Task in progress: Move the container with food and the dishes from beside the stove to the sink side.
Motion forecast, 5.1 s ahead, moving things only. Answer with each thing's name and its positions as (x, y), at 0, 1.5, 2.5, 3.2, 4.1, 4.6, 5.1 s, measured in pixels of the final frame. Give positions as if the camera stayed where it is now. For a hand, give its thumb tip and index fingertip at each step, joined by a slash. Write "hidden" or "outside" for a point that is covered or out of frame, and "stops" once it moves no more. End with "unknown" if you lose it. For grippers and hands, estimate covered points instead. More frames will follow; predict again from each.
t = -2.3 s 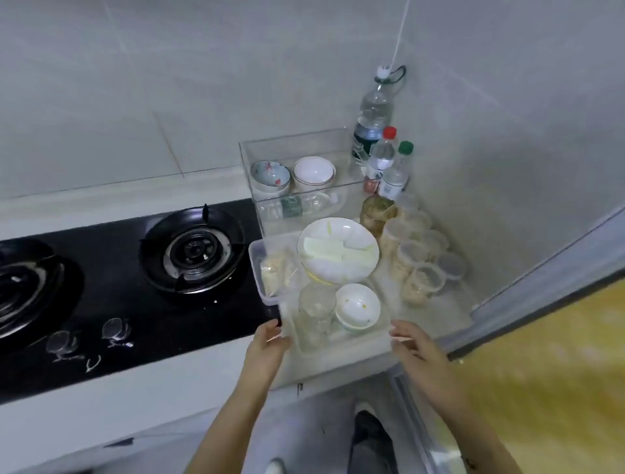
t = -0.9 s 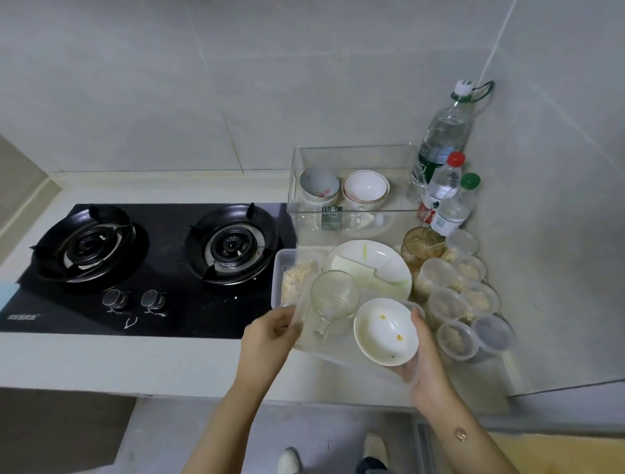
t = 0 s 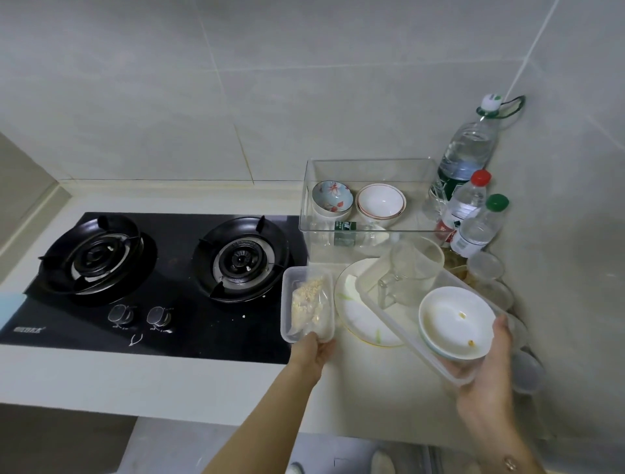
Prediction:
clear plastic tray: (428, 311) (144, 422) outside hidden hidden hidden hidden
clear glass mug: (413, 269) (82, 401) outside hidden hidden hidden hidden
small white bowl: (456, 324) (160, 414) outside hidden hidden hidden hidden
clear container with bagged food: (308, 304) outside outside hidden hidden hidden hidden
left hand: (323, 339)/(321, 331) outside outside unknown
right hand: (501, 316)/(473, 309) (190, 369)/(169, 379) outside unknown

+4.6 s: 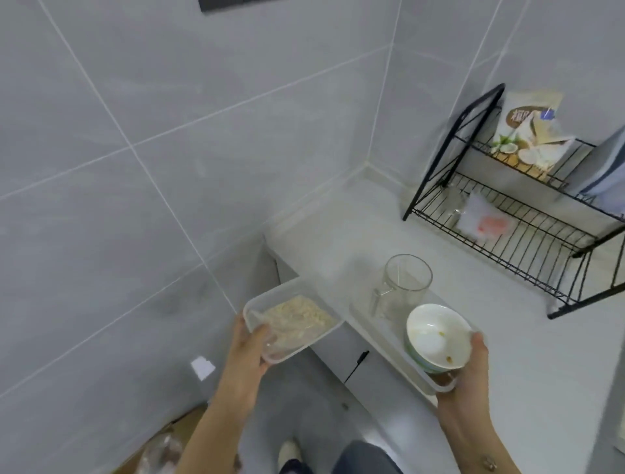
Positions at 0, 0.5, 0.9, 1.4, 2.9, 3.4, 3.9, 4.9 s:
clear plastic tray: (415, 334) (404, 259) (401, 239) (362, 222) (378, 185) stops
clear glass mug: (404, 285) (398, 231) (398, 212) (349, 201) (370, 174) stops
small white bowl: (438, 337) (423, 268) (422, 247) (378, 224) (393, 192) stops
clear container with bagged food: (293, 320) (323, 282) (334, 289) (334, 289) (334, 289) (332, 279) (342, 228) (351, 169)
left hand: (270, 323)/(265, 302) (315, 247)/(314, 245) (332, 219)/(333, 211) (325, 216)/(337, 212) (360, 192)/(363, 183) (316, 246)/(313, 243) (331, 233)/(343, 223) (355, 194)/(369, 185)
right hand: (474, 330)/(443, 319) (453, 246)/(433, 257) (446, 231)/(431, 232) (399, 204)/(385, 215) (399, 210)/(397, 208) (364, 269)/(370, 276) (367, 243)/(364, 246) (403, 211)/(395, 204)

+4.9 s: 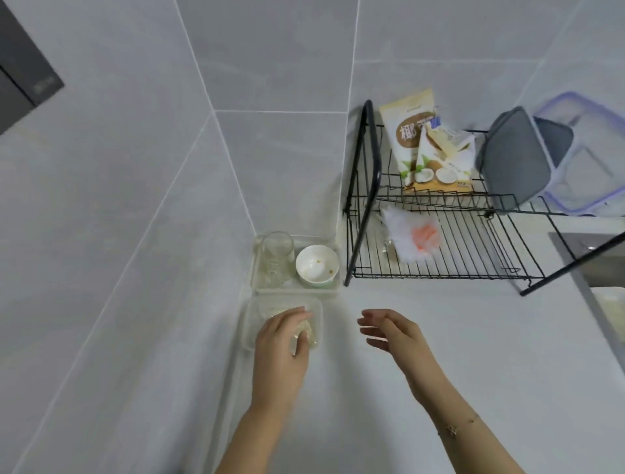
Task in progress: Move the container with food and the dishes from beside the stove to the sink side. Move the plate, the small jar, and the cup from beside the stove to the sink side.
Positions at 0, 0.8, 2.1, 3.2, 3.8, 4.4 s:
clear container with bagged food: (283, 323) (394, 470) hidden hidden hidden hidden
left hand: (301, 334)/(313, 313) outside unknown
right hand: (377, 320)/(361, 316) outside unknown

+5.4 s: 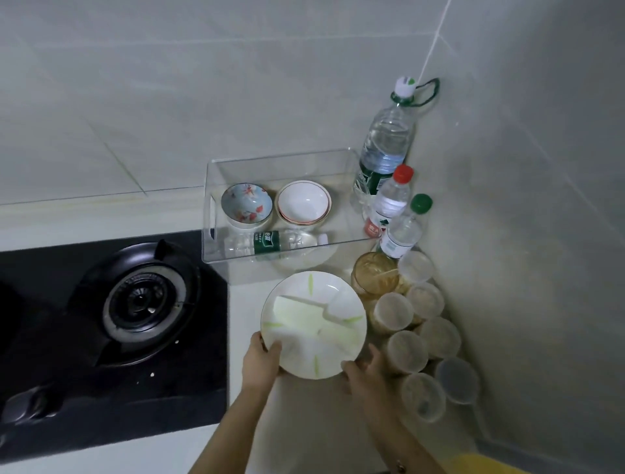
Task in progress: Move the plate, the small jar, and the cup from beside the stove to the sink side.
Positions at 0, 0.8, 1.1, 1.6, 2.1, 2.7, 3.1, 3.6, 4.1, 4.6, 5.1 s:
white plate with green streaks: (313, 324) (294, 342) (270, 345) (260, 330) (321, 306) (308, 318) (306, 325) (297, 328) (267, 337) (190, 409) outside
pale green cake server: (313, 321) (293, 334) (268, 338) (260, 325) (323, 301) (310, 314) (309, 321) (300, 324) (270, 331) (190, 400) outside
small clear jar of oats: (419, 396) (419, 396) (419, 396) (419, 396) (419, 396) (419, 396) (410, 407) (406, 404) (378, 398) (327, 339) (256, 383)
dark grey lidded cup: (454, 381) (454, 381) (454, 381) (454, 381) (454, 381) hidden hidden hidden (406, 440) (355, 385) (294, 428)
left hand: (281, 342)/(275, 337) (256, 370)/(250, 348) (256, 402)/(233, 355) (251, 384)/(224, 339) (308, 349)/(292, 309) (295, 363)/(277, 320) (289, 370)/(277, 325) (280, 374)/(267, 330) (255, 390)/(237, 345) outside/(148, 438) outside
right hand: (342, 365)/(361, 340) (345, 308)/(330, 307) (320, 296)/(304, 297) (402, 313)/(397, 306) (450, 410)/(440, 369) (434, 450)/(420, 383) (408, 439)/(404, 382) (401, 437)/(405, 383) (381, 431)/(385, 365) (333, 351)/(338, 305) (247, 407)/(260, 358)

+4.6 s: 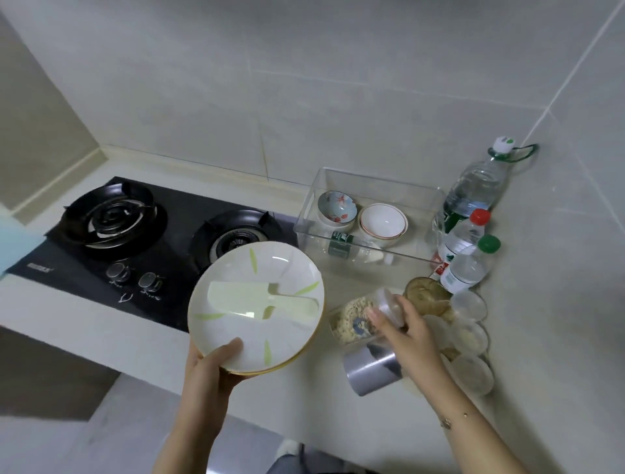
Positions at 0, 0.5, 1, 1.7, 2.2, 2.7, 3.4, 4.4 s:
white plate with green streaks: (256, 308) (175, 364) outside outside outside hidden hidden hidden
pale green cake server: (259, 301) (177, 356) outside outside outside hidden hidden hidden
small clear jar of oats: (364, 317) (291, 324) (89, 368) outside outside outside hidden hidden
dark grey lidded cup: (374, 366) (307, 371) (121, 411) outside outside outside hidden hidden
left hand: (240, 345)/(229, 309) (160, 415)/(149, 381) outside outside outside unknown
right hand: (368, 311)/(383, 293) (294, 319)/(311, 302) (88, 373)/(127, 321) outside outside outside unknown

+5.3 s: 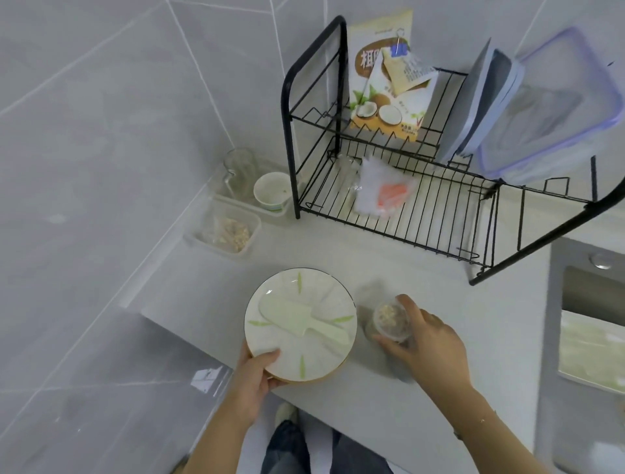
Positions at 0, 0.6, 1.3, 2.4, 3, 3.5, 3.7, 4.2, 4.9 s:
white plate with green streaks: (301, 324) (295, 322) (282, 322) (295, 260) stops
pale green cake server: (303, 320) (297, 317) (284, 318) (295, 259) stops
small clear jar of oats: (389, 324) (377, 332) (383, 328) (383, 328) (381, 331) (266, 343) (202, 317) (178, 263) (166, 243)
dark grey lidded cup: (402, 364) (407, 363) (413, 362) (413, 362) (415, 362) (337, 355) (272, 332) (215, 269) (201, 256)
left hand: (281, 353)/(271, 325) (260, 344)/(258, 332) (235, 343)/(244, 311) (253, 292)/(254, 267) (376, 347)/(390, 311) (279, 361)/(269, 323) (215, 334)/(195, 298) (179, 276)/(171, 246) (162, 262)/(166, 237)
right hand: (374, 340)/(397, 305) (365, 347)/(390, 302) (312, 350)/(320, 354) (337, 304)/(330, 287) (396, 383)/(420, 339) (321, 378)/(327, 329) (254, 351)/(260, 303) (196, 282)/(208, 245) (186, 274)/(203, 236)

